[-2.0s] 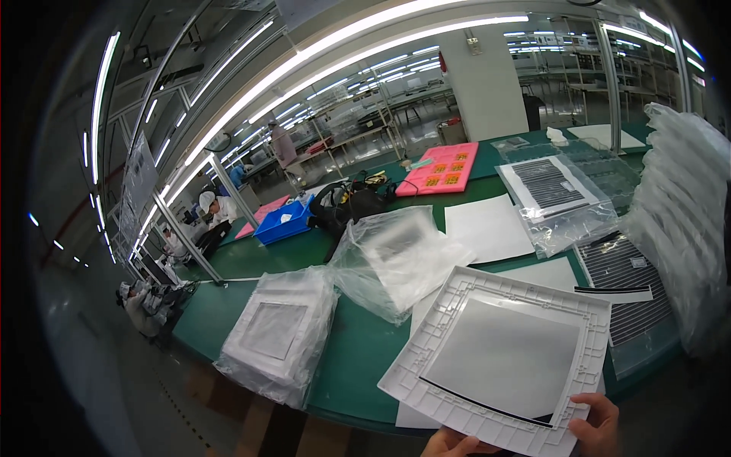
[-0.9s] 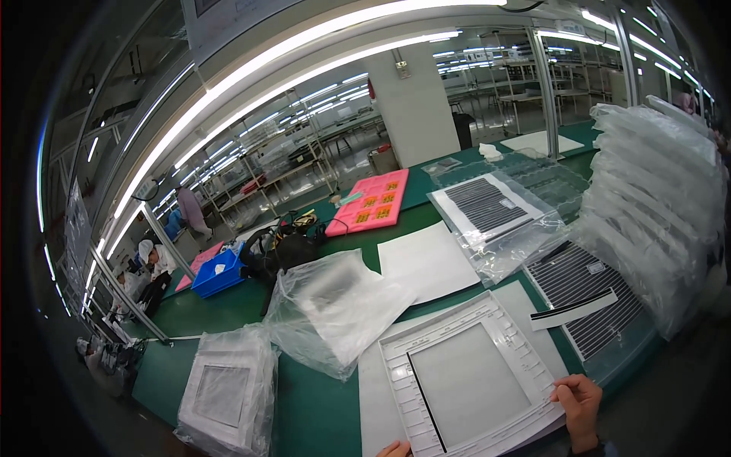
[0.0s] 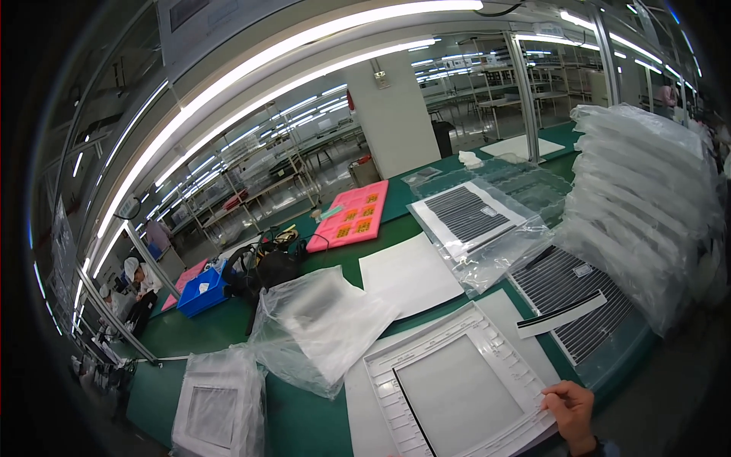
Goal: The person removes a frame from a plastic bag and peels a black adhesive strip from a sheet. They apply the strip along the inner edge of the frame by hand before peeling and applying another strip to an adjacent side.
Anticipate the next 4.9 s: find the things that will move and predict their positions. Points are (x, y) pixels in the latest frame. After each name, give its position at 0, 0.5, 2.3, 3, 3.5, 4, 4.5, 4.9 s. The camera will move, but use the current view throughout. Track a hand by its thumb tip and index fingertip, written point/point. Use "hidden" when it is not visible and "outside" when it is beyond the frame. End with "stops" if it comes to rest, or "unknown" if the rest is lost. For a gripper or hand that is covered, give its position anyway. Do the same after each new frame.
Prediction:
white backing sheet with black strips: (336, 324) (336, 324) (328, 317) (337, 313) (481, 415) (473, 428) (487, 426) (492, 426)
left hand: outside outside (314, 357)/(297, 343) (310, 335)/(311, 322) outside outside/(427, 450) outside/(464, 456) outside
right hand: (550, 397)/(546, 395) (549, 398)/(545, 395) (534, 435)/(539, 387) (533, 434)/(539, 391) (533, 428)/(535, 404) (585, 404)/(595, 358) outside outside

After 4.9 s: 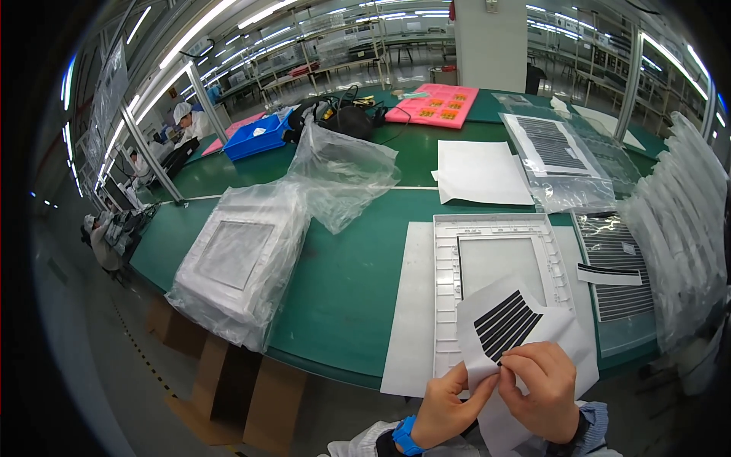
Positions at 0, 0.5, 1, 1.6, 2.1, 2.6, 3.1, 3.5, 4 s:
white plastic frame: (500, 272) (500, 272) (500, 272) (500, 272) (500, 272) (500, 272) (500, 272) (500, 272) (520, 290)
white backing sheet with black strips: (525, 338) (527, 329) (525, 331) (362, 277) (366, 285) stops
black adhesive strip: hidden hidden (530, 333) (639, 318) (528, 359) (499, 350) (533, 382) (564, 373) (540, 374)
left hand: (490, 383)/(490, 364) (490, 380)/(492, 359) (484, 368)/(487, 357) (300, 278)/(300, 269) (480, 422)/(488, 408) (478, 390)/(485, 380) (485, 424)/(486, 411) (459, 392)/(463, 372) (484, 413)/(478, 398)
right hand: (506, 373)/(507, 363) (504, 372)/(508, 364) (505, 373)/(509, 364) (651, 319)/(649, 314) (561, 368)/(568, 354) (507, 410)/(512, 391) (515, 402)/(514, 379) (541, 380)/(551, 371) (534, 378)/(542, 371)

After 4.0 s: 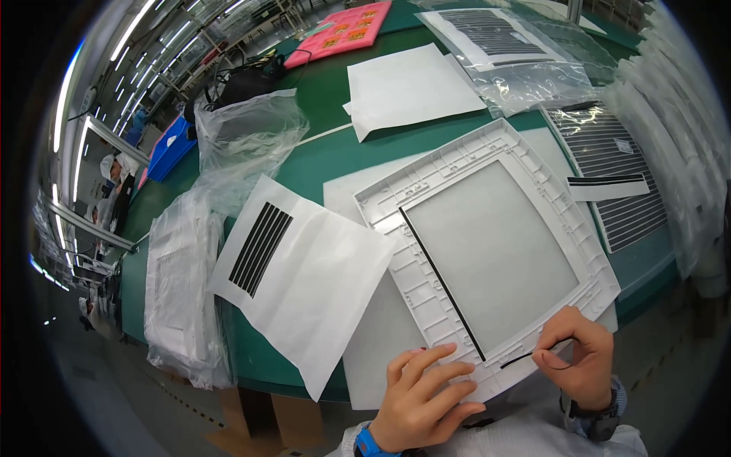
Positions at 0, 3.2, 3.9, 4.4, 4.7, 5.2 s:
black adhesive strip: (543, 351) (511, 362) stops
left hand: (480, 405)/(469, 388) (473, 397)/(473, 376) (481, 396)/(486, 371) (481, 393)/(481, 370) (482, 393)/(482, 369) (490, 388)/(494, 363)
right hand: (535, 355)/(544, 347) (511, 358)/(519, 355) (516, 355)/(524, 351) (516, 352)/(521, 348) (516, 352)/(522, 348) (517, 362)/(521, 346)

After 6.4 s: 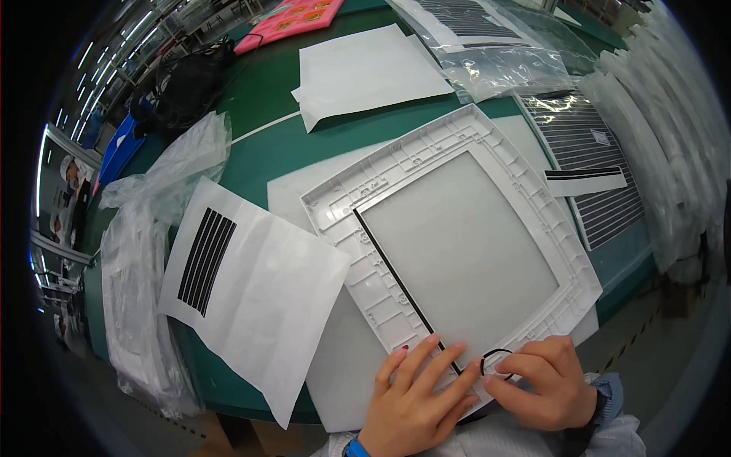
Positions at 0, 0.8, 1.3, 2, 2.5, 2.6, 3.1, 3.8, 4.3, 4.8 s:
black adhesive strip: (495, 352) (514, 338) (509, 338) (508, 338) (505, 339) (507, 339) (512, 335) (515, 332) (529, 321) (522, 325)
left hand: (469, 396)/(470, 371) (468, 398)/(471, 368) (466, 399)/(468, 371) (477, 400)/(485, 362) (465, 404)/(483, 369) (475, 399)/(491, 363) (492, 389)/(505, 349) (480, 387)/(485, 354) (488, 374)/(494, 344) (485, 386)/(497, 350)
right hand: (506, 388)/(492, 381) (541, 327)/(548, 320) (536, 326)/(540, 321) (537, 326)/(540, 322) (536, 327)/(539, 322) (536, 327)/(539, 322) (534, 331)/(535, 324) (530, 317)/(534, 311) (549, 305)/(558, 300) (544, 308)/(552, 305)

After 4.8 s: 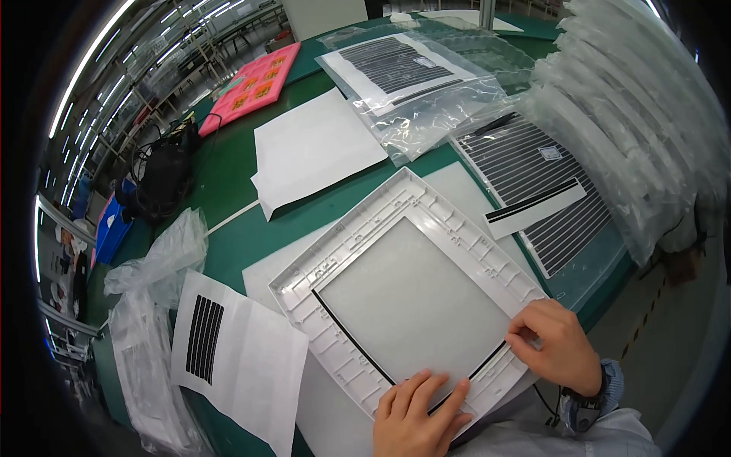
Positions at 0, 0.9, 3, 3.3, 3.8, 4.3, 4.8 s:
white plastic frame: (411, 311) hidden (410, 301) (418, 305) (430, 274) (408, 303) (408, 303)
white backing sheet with black strips: (240, 356) (240, 356) (240, 356) (240, 356) (240, 356) (239, 365) (275, 412)
right hand: (512, 340)/(518, 336) (517, 342)/(524, 331) (484, 376)/(478, 350) (528, 336)/(526, 310) (544, 280)/(534, 251) (397, 418)/(355, 403) (381, 432)/(351, 438)

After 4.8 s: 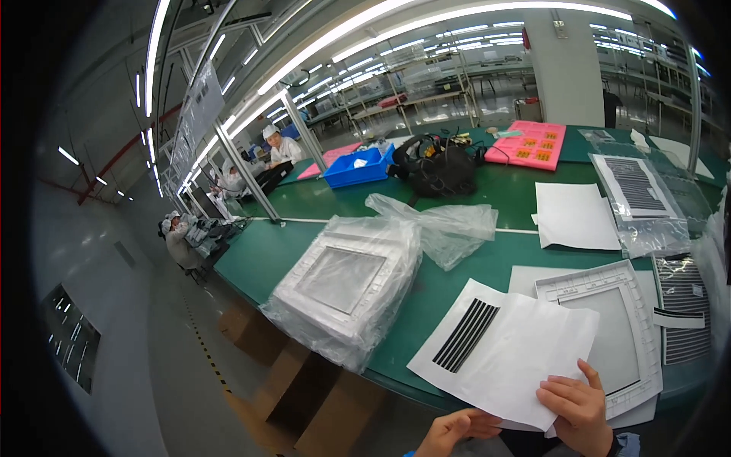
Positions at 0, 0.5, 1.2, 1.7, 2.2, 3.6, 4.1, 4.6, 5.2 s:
white backing sheet with black strips: (508, 352) (525, 381) (552, 383) (569, 381) (549, 395) (496, 271) stops
black adhesive strip: hidden hidden hidden hidden (572, 375) hidden (593, 404) (623, 424) (641, 404)
left hand: (472, 415)/(489, 416) (508, 442)/(509, 406) (499, 429)/(503, 412) (505, 419)/(505, 411) (491, 409)/(492, 397) (576, 405)/(592, 397) (571, 407)/(584, 395) (575, 430)/(596, 410) (558, 396)/(583, 376)
right hand: (562, 402)/(547, 394) (519, 432)/(511, 405) (513, 422)/(512, 409) (520, 421)/(527, 413) (589, 382)/(592, 377) (595, 400)/(598, 397) (612, 423)/(609, 412) (596, 402)/(608, 381) (627, 396)/(631, 396)

